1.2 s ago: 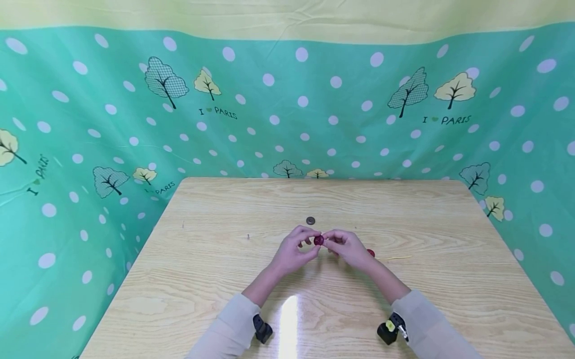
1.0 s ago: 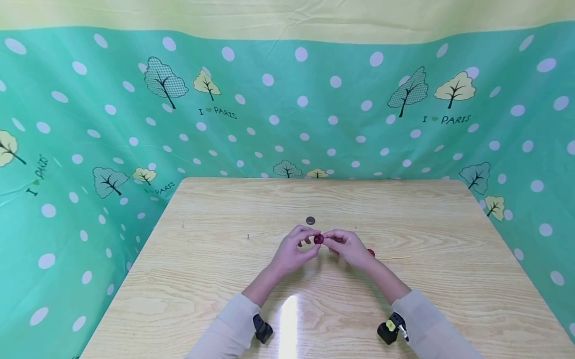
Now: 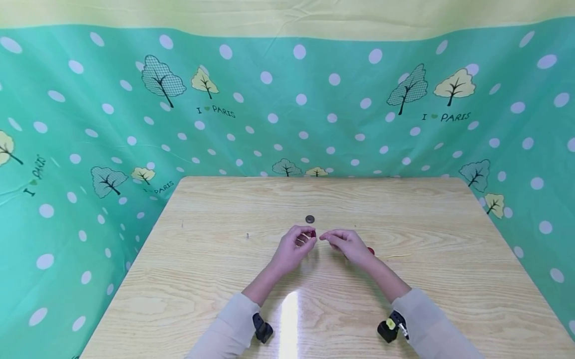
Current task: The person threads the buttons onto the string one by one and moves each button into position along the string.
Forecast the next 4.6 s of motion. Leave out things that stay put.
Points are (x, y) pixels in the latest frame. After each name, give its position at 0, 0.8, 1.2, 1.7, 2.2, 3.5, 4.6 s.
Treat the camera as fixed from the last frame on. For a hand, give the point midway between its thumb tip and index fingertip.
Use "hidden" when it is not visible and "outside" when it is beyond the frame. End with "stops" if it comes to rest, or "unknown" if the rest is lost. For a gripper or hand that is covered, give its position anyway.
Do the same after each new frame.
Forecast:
thin yellow string: (345, 247) (345, 247) (344, 247) (336, 242) stops

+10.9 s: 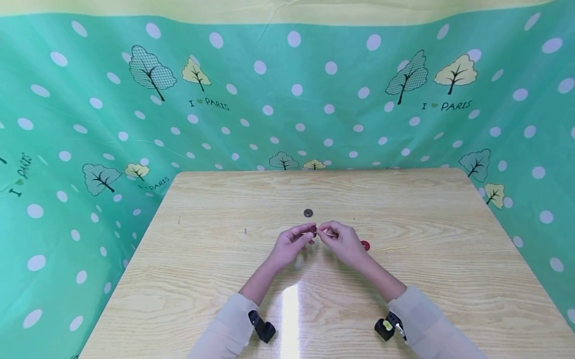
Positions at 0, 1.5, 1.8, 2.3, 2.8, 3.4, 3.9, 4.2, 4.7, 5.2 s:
dark red button: (314, 230) (312, 229) (312, 230) (313, 230) (312, 230) (311, 232) (317, 236) (325, 240) (333, 247) (335, 249)
thin yellow string: (331, 236) (329, 236) (329, 237) (330, 237) (330, 237) (328, 237) (331, 239) (335, 242) (338, 247) (339, 247)
left hand: (310, 231) (309, 233) (308, 233) (310, 233) (309, 233) (306, 236) (302, 236) (297, 238) (294, 240) (293, 243)
right hand: (315, 234) (312, 235) (311, 234) (313, 233) (312, 234) (307, 234) (312, 238) (320, 244) (329, 250) (333, 251)

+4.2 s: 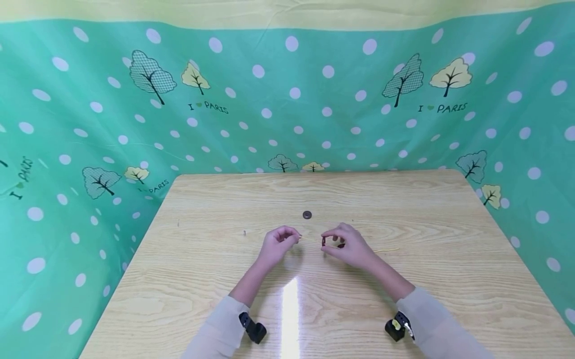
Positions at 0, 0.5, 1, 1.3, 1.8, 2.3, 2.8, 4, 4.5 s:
dark red button: (323, 241) (332, 248) (334, 250) stops
left hand: (295, 239) (293, 241) (292, 244) (293, 244) (294, 243) (297, 241) (299, 241) (298, 222) (304, 217)
right hand: (319, 245) (328, 251) (331, 252) (332, 253) (325, 242) (307, 236) (301, 241) (311, 237) (311, 239)

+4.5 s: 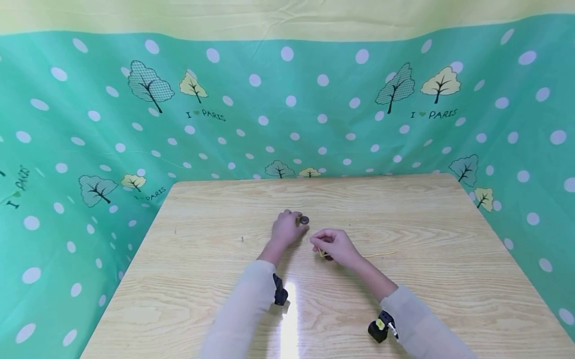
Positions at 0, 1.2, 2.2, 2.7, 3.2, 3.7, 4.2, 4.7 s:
dark grey-brown button: (305, 220) (303, 220) (304, 228) (301, 231) (304, 234) stops
left hand: (301, 222) (301, 222) (302, 231) (297, 230) (300, 234) stops

